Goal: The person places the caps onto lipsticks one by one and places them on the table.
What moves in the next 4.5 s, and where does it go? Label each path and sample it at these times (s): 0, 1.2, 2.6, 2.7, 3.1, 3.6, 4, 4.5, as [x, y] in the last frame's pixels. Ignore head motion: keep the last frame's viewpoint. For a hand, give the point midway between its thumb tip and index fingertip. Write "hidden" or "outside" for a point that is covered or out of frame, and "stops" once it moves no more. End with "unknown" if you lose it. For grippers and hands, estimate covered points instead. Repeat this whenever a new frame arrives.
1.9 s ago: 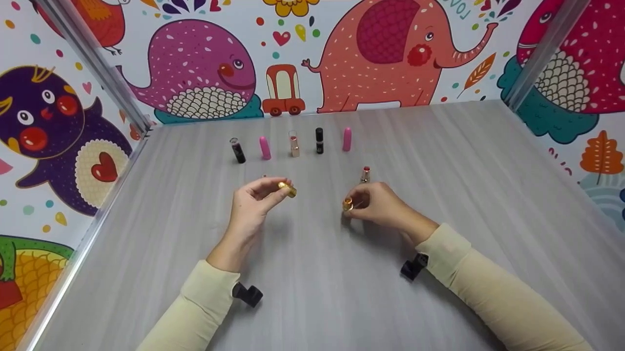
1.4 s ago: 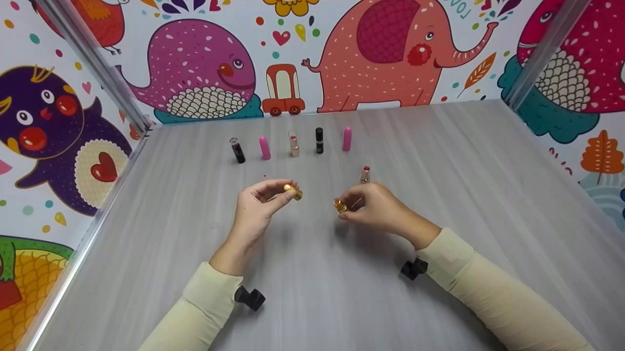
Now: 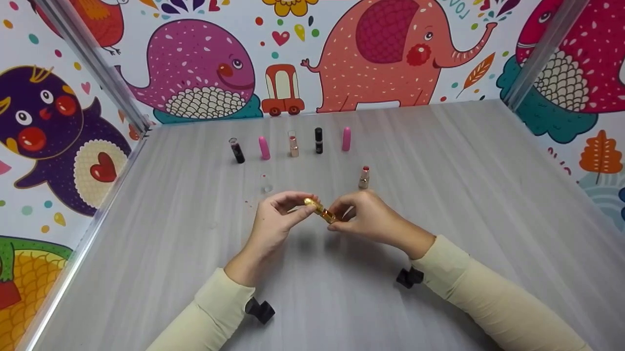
gold lipstick cap: [313, 205] [320, 213] [321, 214] [321, 214] [320, 214] [335, 192] [367, 154] [384, 132]
gold lipstick base: [328, 217] [329, 220] [329, 222] [329, 222] [328, 221] [343, 200] [370, 164] [383, 143]
left hand: [314, 207] [322, 216] [324, 219] [324, 218] [323, 217] [300, 201] [271, 184] [252, 181]
right hand: [328, 229] [325, 229] [325, 229] [325, 229] [325, 228] [337, 206] [366, 169] [380, 147]

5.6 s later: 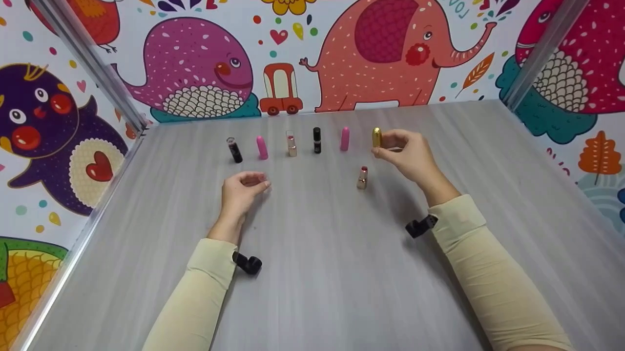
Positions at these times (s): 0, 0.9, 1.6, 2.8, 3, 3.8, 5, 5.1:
right hand: [374, 150] [369, 144] [369, 144] [377, 150] [375, 155] [361, 186] stops

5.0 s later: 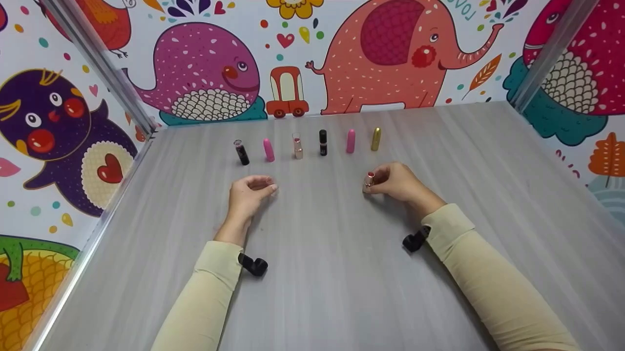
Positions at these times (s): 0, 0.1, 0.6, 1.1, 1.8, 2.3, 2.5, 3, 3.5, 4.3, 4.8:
clear lipstick cap: hidden hidden hidden [273, 185] [277, 173] [298, 170] [306, 172] [323, 180] [328, 185] stops
red lipstick in rose-gold tube: [367, 182] [369, 181] [368, 179] [366, 178] [359, 183] [349, 190] [347, 192] [339, 200] [338, 201] [335, 198] [334, 197]
left hand: [274, 187] [274, 188] [274, 187] [274, 186] [279, 176] [295, 173] [302, 175] [320, 185] [325, 188] stops
right hand: [366, 193] [367, 192] [365, 189] [365, 190] [358, 195] [351, 202] [348, 204] [340, 210] [338, 211] [332, 207] [331, 207]

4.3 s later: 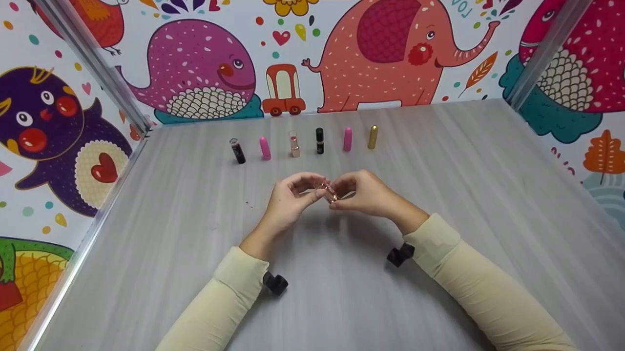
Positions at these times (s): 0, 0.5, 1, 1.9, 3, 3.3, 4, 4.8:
clear lipstick cap: [326, 186] [325, 186] [325, 188] [326, 190] [352, 162] [374, 153] [400, 131] [401, 130]
red lipstick in rose-gold tube: [332, 196] [331, 196] [330, 197] [329, 197] [357, 170] [375, 162] [397, 141] [399, 140]
left hand: [325, 190] [324, 190] [322, 190] [324, 194] [282, 163] [275, 163] [269, 167] [272, 171]
right hand: [328, 205] [327, 205] [326, 204] [326, 206] [354, 177] [374, 168] [396, 144] [396, 143]

